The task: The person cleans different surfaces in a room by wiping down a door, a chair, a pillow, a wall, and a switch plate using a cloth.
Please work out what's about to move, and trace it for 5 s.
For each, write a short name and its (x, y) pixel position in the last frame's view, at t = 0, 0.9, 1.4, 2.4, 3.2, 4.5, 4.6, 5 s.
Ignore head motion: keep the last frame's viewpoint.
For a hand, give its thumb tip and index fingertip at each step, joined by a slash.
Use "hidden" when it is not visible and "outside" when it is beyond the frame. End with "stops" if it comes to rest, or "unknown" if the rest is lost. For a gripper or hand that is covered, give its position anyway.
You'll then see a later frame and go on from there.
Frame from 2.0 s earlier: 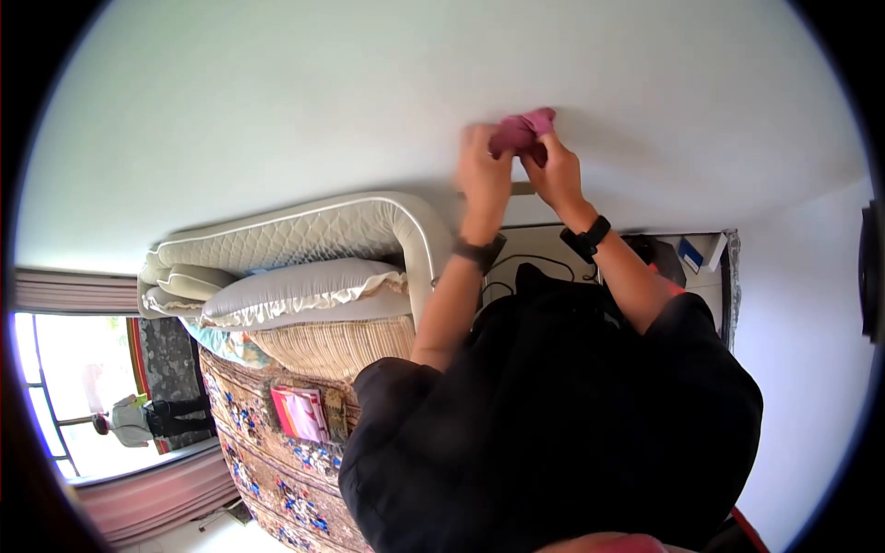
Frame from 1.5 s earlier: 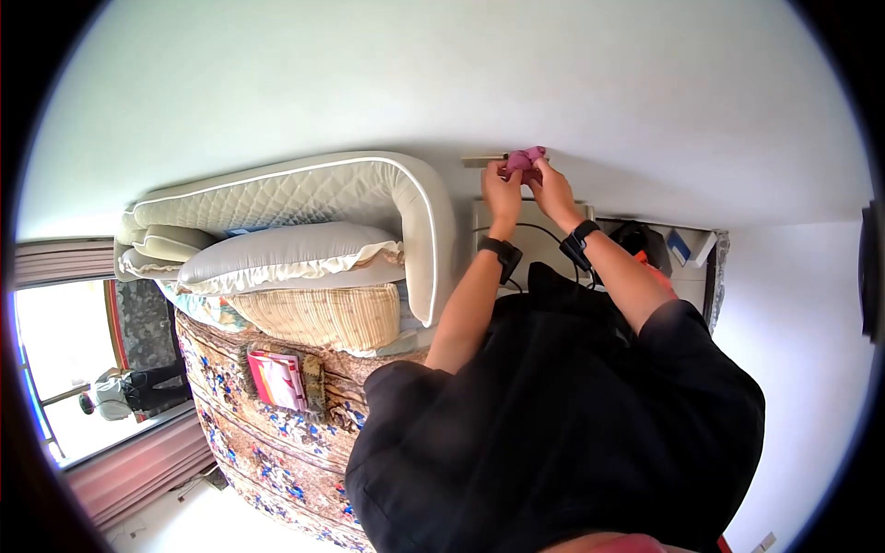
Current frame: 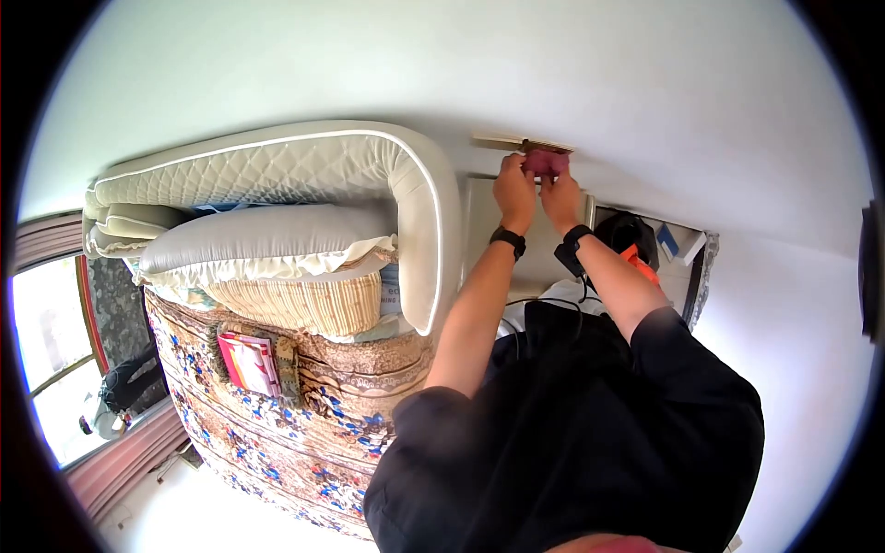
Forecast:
pink cleaning cloth: (545, 165) (509, 154) (499, 151) (507, 155) (598, 313) (732, 432) (742, 436) (767, 403)
left hand: (527, 168)/(522, 159) (498, 165)/(491, 169) (501, 161)/(492, 170) (508, 170)/(498, 173) (588, 318)/(593, 302) (725, 436)/(735, 424) (735, 437)/(745, 427) (757, 404)/(764, 395)
right hand: (545, 174)/(551, 162) (520, 177)/(516, 149) (517, 170)/(512, 151) (518, 173)/(516, 154) (603, 326)/(611, 309) (730, 440)/(738, 430) (739, 442)/(747, 434) (767, 414)/(773, 405)

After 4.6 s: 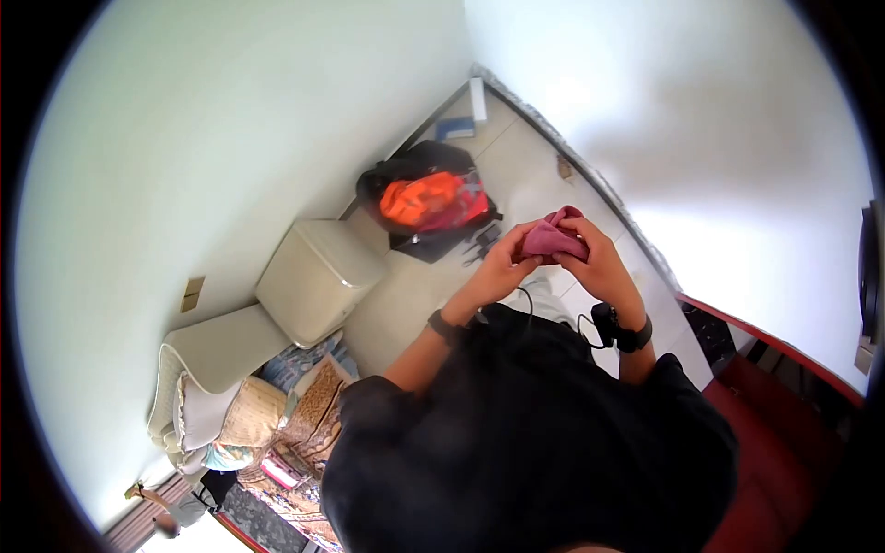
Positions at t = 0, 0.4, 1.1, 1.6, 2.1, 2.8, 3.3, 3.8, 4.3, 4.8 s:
pink cleaning cloth: (555, 238) (570, 128) outside outside outside outside outside outside outside outside
left hand: (539, 256)/(546, 219) (556, 154)/(554, 127) outside outside outside outside outside outside outside outside
right hand: (559, 253)/(561, 223) (583, 140)/(577, 113) outside outside outside outside outside outside outside outside

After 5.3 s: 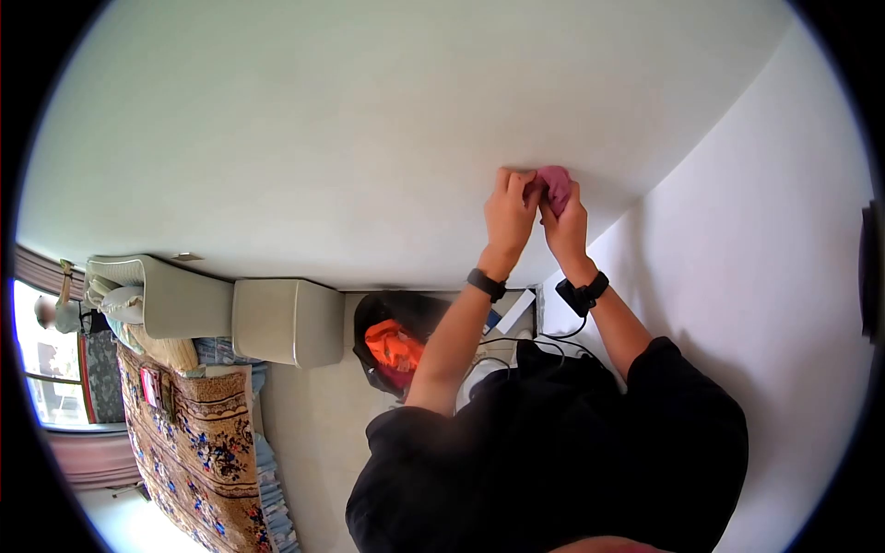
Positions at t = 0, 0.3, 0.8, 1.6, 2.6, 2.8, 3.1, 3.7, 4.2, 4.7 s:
pink cleaning cloth: (552, 185) (519, 122) (486, 133) (553, 104) (563, 181) (617, 148) (657, 174) (646, 171) (654, 173) (622, 201)
left hand: (533, 189)/(530, 177) (492, 126)/(488, 113) (465, 139)/(454, 128) (531, 109)/(517, 94) (547, 184)/(541, 172) (600, 155)/(596, 140) (641, 177)/(640, 162) (637, 172)/(640, 157) (640, 181)/(643, 166) (616, 204)/(611, 183)
right hand: (542, 200)/(556, 176) (509, 144)/(525, 113) (479, 151)/(496, 124) (550, 116)/(565, 93) (564, 195)/(572, 173) (617, 166)/(630, 136) (646, 181)/(662, 162) (634, 181)/(647, 162) (644, 180)/(653, 168) (620, 212)/(631, 197)

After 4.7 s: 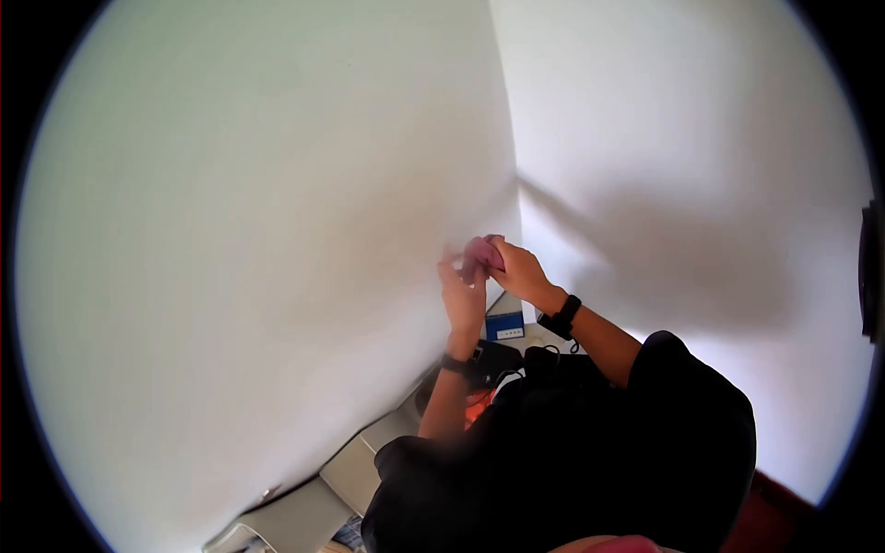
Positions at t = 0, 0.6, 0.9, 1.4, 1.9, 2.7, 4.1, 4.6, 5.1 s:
pink cleaning cloth: (481, 254) (573, 147) (640, 176) (399, 62) (781, 366) (665, 245) (784, 146) (643, 279) (775, 321)
left hand: (478, 265)/(459, 249) (555, 168)/(550, 121) (605, 170)/(621, 125) (401, 79)/(381, 48) (759, 354)/(793, 340) (641, 238)/(656, 198) (742, 134)/(760, 77) (627, 278)/(630, 262) (748, 314)/(777, 296)
right hand: (488, 267)/(486, 241) (576, 174)/(589, 135) (622, 188)/(650, 167) (391, 81)/(406, 39) (754, 358)/(784, 352) (647, 271)/(684, 242) (764, 180)/(809, 138) (635, 297)/(655, 281) (747, 344)/(787, 316)

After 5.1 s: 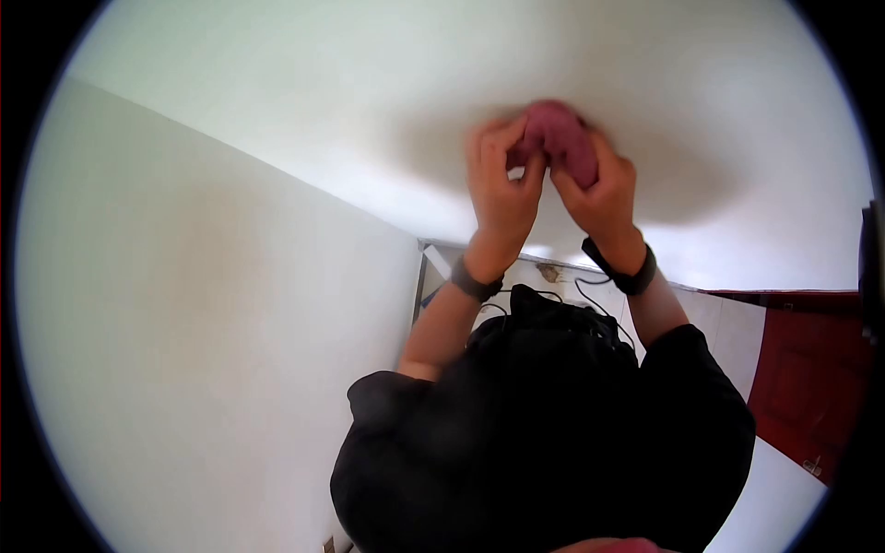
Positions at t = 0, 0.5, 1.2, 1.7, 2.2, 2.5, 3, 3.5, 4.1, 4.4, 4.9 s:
pink cleaning cloth: (556, 137) (663, 173) (659, 173) (684, 193) (622, 217) (640, 212) (805, 294) (747, 253) (810, 258) (796, 265) (762, 248)
left hand: (535, 148)/(526, 122) (639, 175)/(646, 152) (640, 176)/(646, 156) (673, 197)/(675, 175) (608, 222)/(606, 209) (621, 216)/(622, 202) (798, 296)/(809, 294) (737, 254)/(741, 246) (805, 260)/(815, 254) (791, 270)/(801, 262) (752, 254)/(758, 241)
right hand: (552, 165)/(565, 128) (655, 189)/(673, 160) (655, 189)/(669, 171) (672, 204)/(682, 181) (622, 229)/(628, 208) (648, 228)/(654, 206) (793, 293)/(800, 283) (747, 264)/(754, 246) (799, 258)/(801, 249) (788, 265)/(791, 257) (761, 256)/(768, 240)

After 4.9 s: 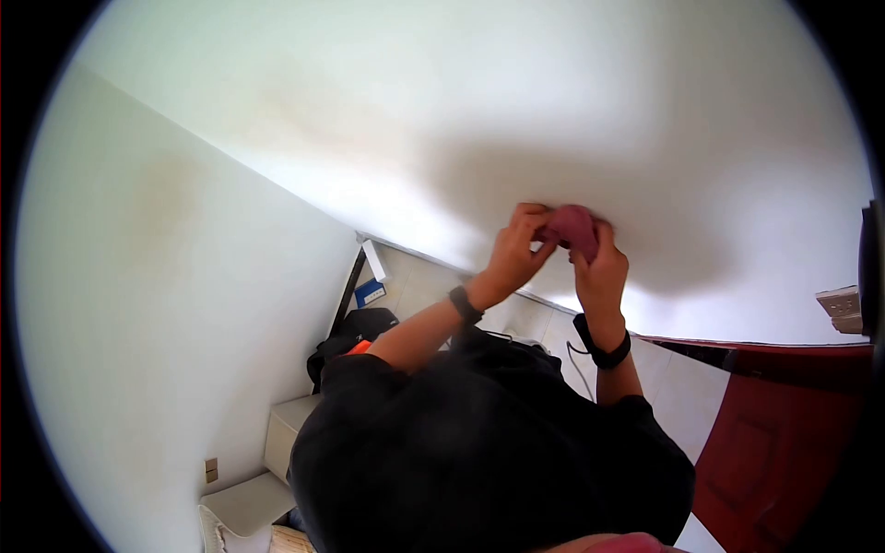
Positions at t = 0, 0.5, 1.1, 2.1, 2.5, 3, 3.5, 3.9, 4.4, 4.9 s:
pink cleaning cloth: (571, 229) (528, 145) (542, 225) (535, 234) (627, 222) (695, 249) (669, 256) (794, 286) (725, 277) (765, 268)
left hand: (555, 237)/(551, 216) (488, 149)/(480, 128) (523, 224)/(526, 211) (516, 232)/(516, 215) (600, 217)/(606, 200) (677, 247)/(689, 236) (650, 251)/(660, 237) (780, 281)/(800, 272) (713, 273)/(724, 265) (751, 264)/(767, 257)
right hand: (571, 241)/(585, 220) (513, 171)/(538, 131) (536, 237)/(549, 216) (523, 242)/(541, 224) (606, 230)/(625, 212) (675, 252)/(686, 244) (655, 265)/(669, 248) (775, 275)/(785, 263) (705, 280)/(718, 267) (745, 270)/(758, 255)

